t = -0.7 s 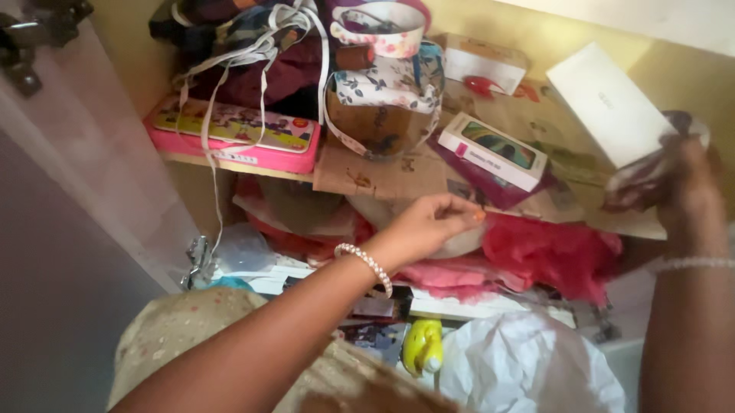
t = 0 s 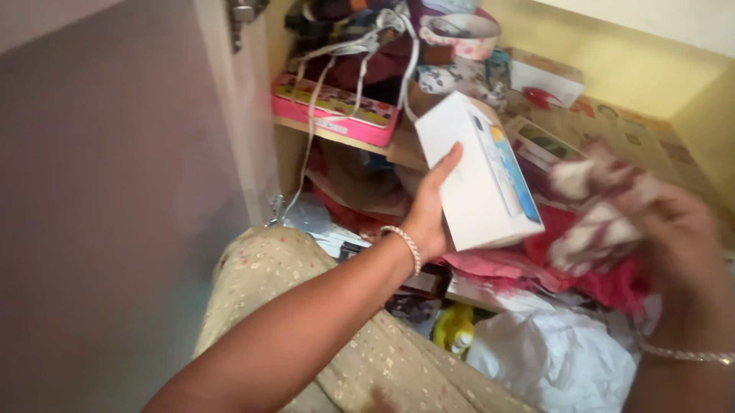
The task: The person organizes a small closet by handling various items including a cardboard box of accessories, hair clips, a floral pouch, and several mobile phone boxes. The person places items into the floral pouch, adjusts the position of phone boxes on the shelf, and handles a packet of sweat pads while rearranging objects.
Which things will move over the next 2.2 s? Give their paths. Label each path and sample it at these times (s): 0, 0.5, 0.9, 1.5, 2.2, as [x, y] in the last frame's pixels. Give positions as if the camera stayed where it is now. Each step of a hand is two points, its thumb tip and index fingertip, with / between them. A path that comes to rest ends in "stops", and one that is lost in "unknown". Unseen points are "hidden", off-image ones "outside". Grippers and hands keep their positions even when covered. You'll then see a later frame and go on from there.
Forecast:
white Oppo phone box: [479, 172] [479, 189] [446, 156] [440, 128] [476, 156]
maroon and white cloth: [597, 212] [511, 161] [468, 179] [521, 209] [505, 211]
left hand: [457, 146]/[488, 153] [470, 156]/[500, 172] [430, 128]/[467, 142] [401, 98]/[452, 102] [462, 127]/[451, 139]
right hand: [623, 199]/[603, 194] [509, 186]/[500, 148] [473, 192]/[466, 161] [556, 186]/[544, 168] [495, 192]/[515, 159]

